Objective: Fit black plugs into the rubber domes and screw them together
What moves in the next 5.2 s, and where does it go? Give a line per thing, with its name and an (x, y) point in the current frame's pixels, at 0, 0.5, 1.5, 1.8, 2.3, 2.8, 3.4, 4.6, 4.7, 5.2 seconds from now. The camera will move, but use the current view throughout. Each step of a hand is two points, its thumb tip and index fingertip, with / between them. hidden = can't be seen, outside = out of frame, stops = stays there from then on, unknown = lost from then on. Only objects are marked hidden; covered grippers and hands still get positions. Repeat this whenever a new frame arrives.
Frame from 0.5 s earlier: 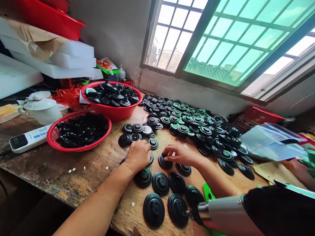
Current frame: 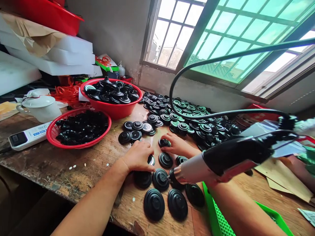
black rubber dome: (164, 144) (193, 164) (192, 165) (192, 165) (192, 165) (192, 165) hidden hidden hidden hidden
black rubber dome: (149, 160) (150, 162) (141, 159) (168, 162) (168, 162) (168, 162) hidden hidden hidden hidden
black rubber dome: hidden hidden hidden (147, 140) (150, 138) (172, 148) (174, 153) hidden hidden hidden
black rubber dome: hidden hidden hidden (138, 146) (137, 151) (144, 168) (140, 172) stops
black rubber dome: hidden hidden hidden hidden hidden hidden (136, 137) (138, 147) (137, 155) (135, 157)
left hand: (155, 171)/(152, 156) (151, 149)/(155, 147) (139, 139)/(137, 138) (138, 142)/(140, 140) (143, 146)/(143, 148) (150, 165)/(150, 163) (135, 125)/(135, 130) (131, 145)/(132, 143) (129, 147)/(130, 146) (135, 139)/(135, 133)
right hand: (163, 149)/(161, 142) (187, 164)/(185, 160) (140, 162)/(140, 158) (158, 140)/(157, 142) (149, 139)/(150, 139) (170, 147)/(173, 146) (135, 173)/(130, 161) (139, 145)/(140, 148) (139, 148)/(145, 152) (134, 127)/(135, 124)

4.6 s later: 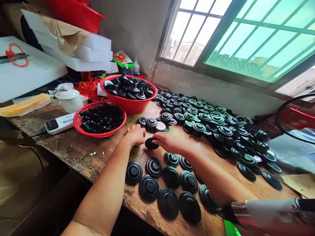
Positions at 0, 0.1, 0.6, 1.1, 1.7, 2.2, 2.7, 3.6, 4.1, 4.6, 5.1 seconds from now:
black rubber dome: (152, 143) (150, 150) (148, 152) stops
black rubber dome: hidden hidden (151, 125) (166, 138) (174, 146) hidden hidden hidden hidden hidden hidden
black rubber dome: hidden hidden hidden hidden hidden hidden hidden hidden hidden (163, 115) (169, 128)
left hand: (144, 141)/(145, 139) (142, 143)/(143, 141) (148, 135)/(148, 129) (158, 131)/(154, 119) (153, 139)/(159, 132) (148, 139)/(145, 131) (155, 134)/(155, 130) (152, 139)/(153, 127) (150, 133)/(146, 127) (147, 129)/(148, 124) (158, 138)/(159, 127)
right hand: (153, 141)/(153, 145) (152, 144)/(158, 149) (148, 123)/(148, 121) (162, 122)/(156, 129) (172, 137)/(170, 133) (160, 144)/(159, 137) (160, 135)/(158, 130) (155, 128)/(153, 124) (155, 124)/(153, 117) (153, 132)/(150, 124) (167, 123)/(164, 127)

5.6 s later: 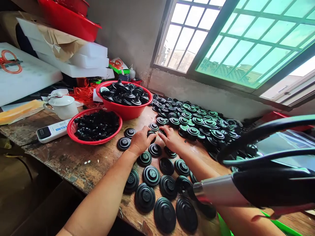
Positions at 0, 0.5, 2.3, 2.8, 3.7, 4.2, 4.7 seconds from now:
black rubber dome: (163, 133) (160, 140) hidden hidden hidden hidden hidden
black rubber dome: hidden (167, 131) (160, 141) (160, 141) hidden hidden hidden
black rubber dome: hidden hidden (161, 121) (172, 133) (213, 178) outside outside
black rubber dome: hidden hidden hidden hidden (156, 167) (110, 167) (111, 171)
left hand: (155, 134)/(152, 131) (157, 140)/(156, 129) (149, 143)/(148, 142) (155, 137)/(151, 125) (151, 169)/(162, 158) (115, 170)/(112, 155) (134, 188)/(141, 180)
right hand: (157, 133)/(156, 129) (165, 126)/(163, 126) (164, 129)/(162, 125) unknown

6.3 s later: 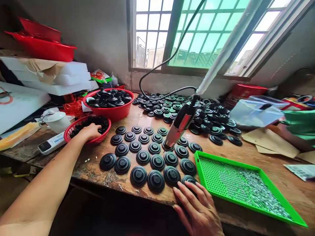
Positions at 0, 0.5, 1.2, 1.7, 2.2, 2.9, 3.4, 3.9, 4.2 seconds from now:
handful of black plugs: (97, 127) (140, 134) (166, 141) (163, 140) (163, 140) (164, 141) stops
black plug: hidden hidden (173, 140) (175, 130) stops
black plug: hidden hidden hidden hidden hidden (181, 129) (182, 135) (182, 140) (182, 140)
left hand: (103, 135)/(101, 129) (143, 129)/(141, 127) (168, 134)/(166, 134) (165, 134)/(163, 136) (165, 134)/(163, 135) (165, 135)/(164, 134) stops
right hand: (178, 200)/(174, 188) (199, 191)/(193, 182) (173, 138)/(174, 138) (174, 130)/(173, 130) (174, 131)/(174, 132) (178, 132)/(178, 131) unknown

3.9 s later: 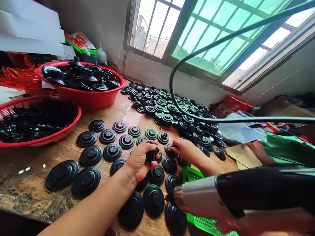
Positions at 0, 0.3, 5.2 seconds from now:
left hand: (157, 146)/(155, 143) (158, 146)/(155, 144) (149, 137)/(154, 143)

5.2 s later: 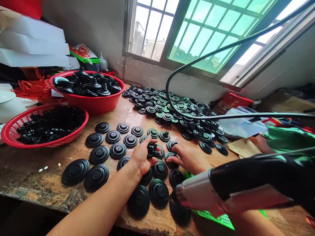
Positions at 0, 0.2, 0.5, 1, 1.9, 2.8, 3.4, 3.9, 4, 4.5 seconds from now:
handful of black plugs: (153, 150) (153, 150) (152, 151) (145, 145) (147, 146) (150, 145) (147, 147) (147, 146) (146, 146) (144, 146)
black plug: hidden hidden (156, 142) (157, 145) (158, 150) (157, 145) stops
black plug: hidden hidden hidden hidden hidden (151, 135) (156, 129) (153, 132) (152, 132) (149, 131)
left hand: (151, 135)/(156, 140) (150, 136)/(158, 141) (150, 136)/(156, 141) (144, 135)/(145, 135) (146, 136)/(145, 137) (148, 133)/(148, 136) (144, 135)/(145, 136) (144, 134)/(145, 136) (142, 135)/(144, 136) (137, 132)/(142, 134)

